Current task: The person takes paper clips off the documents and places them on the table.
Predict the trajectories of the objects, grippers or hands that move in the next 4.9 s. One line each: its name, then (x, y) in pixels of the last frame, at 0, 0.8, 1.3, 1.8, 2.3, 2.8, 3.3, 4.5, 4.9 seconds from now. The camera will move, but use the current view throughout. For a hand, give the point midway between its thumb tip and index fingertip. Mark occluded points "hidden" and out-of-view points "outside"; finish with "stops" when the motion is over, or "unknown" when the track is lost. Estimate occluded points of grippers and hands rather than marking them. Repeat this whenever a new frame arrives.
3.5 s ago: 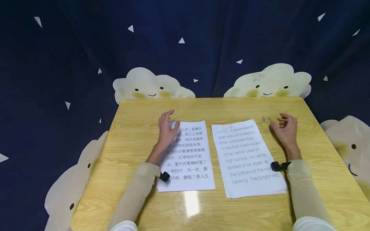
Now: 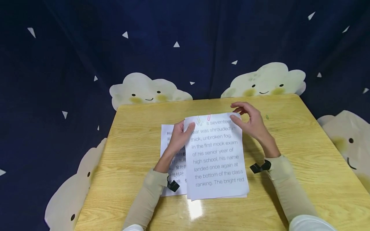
English-text paper stack: (216, 155) (218, 161) (219, 162) (219, 162) (219, 164) stops
pink paper clip: (209, 117) hidden hidden hidden hidden hidden hidden (220, 127) (219, 127)
pale mint paper clip: (198, 119) (205, 123) (206, 124) (207, 124) (208, 124) (208, 124) (209, 124) (217, 117) (214, 117)
left hand: (197, 122) (203, 127) (205, 128) stops
right hand: (234, 111) (210, 118) (208, 123) (209, 123) (211, 121) (211, 123) (212, 123) (219, 118) (216, 118)

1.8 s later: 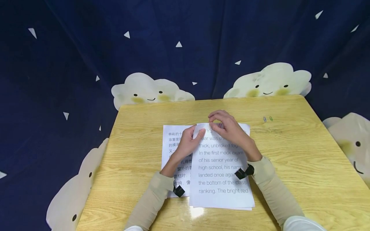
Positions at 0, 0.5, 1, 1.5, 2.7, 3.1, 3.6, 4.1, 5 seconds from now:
pale mint paper clip: (209, 125) (210, 126) (210, 126) (211, 126) (220, 118) (216, 119) (217, 118) (218, 118) (229, 118)
right hand: (211, 124) (213, 123) (213, 124) (214, 124) (222, 120) (218, 120) unknown

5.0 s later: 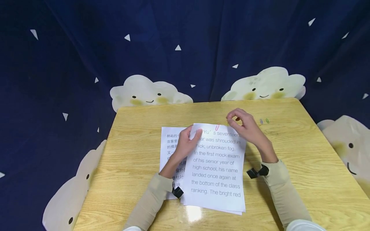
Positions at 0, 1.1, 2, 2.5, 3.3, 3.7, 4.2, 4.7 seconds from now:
pale mint paper clip: (227, 119) (239, 121) (241, 123) (246, 127) (251, 132) (255, 133) stops
right hand: (229, 120) (242, 120) (244, 120) (247, 124) (254, 128) (259, 131) stops

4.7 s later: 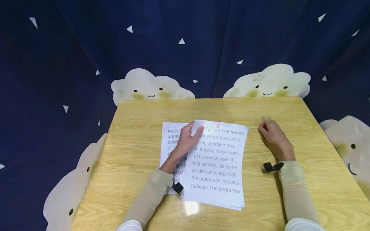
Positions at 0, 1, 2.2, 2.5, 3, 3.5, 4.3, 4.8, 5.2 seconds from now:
right hand: (261, 128) (257, 114) (225, 121) (223, 124) (223, 123) (223, 122) stops

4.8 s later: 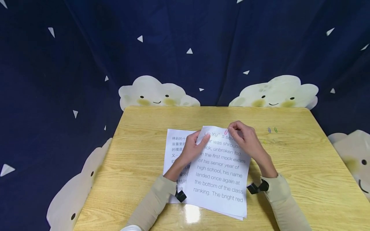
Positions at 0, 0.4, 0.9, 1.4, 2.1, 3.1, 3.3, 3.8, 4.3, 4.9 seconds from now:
pink paper clip: (226, 132) (226, 132) (226, 132) (226, 132) (226, 132) (226, 131) (230, 129) (229, 130) (230, 130) (236, 128)
right hand: (230, 129) (230, 129) (230, 129) (230, 129) (230, 129) (229, 129) (233, 127) (233, 128) (234, 128) (241, 125)

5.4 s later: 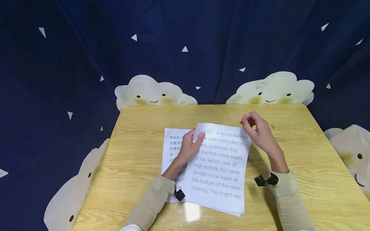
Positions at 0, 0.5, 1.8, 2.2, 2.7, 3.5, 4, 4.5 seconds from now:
English-text paper stack: (219, 166) (219, 165) (222, 164) (224, 165) (226, 166) (231, 166) (234, 165) (242, 163)
pink paper clip: (241, 123) (243, 123) (255, 125) (262, 127) (267, 134) (269, 137) stops
left hand: (207, 131) (206, 131) (204, 133) (206, 135) (207, 136) (209, 136) (215, 134) (220, 133)
right hand: (244, 121) (247, 120) (258, 120) (264, 124) (270, 131) (271, 134) (274, 132) (275, 130)

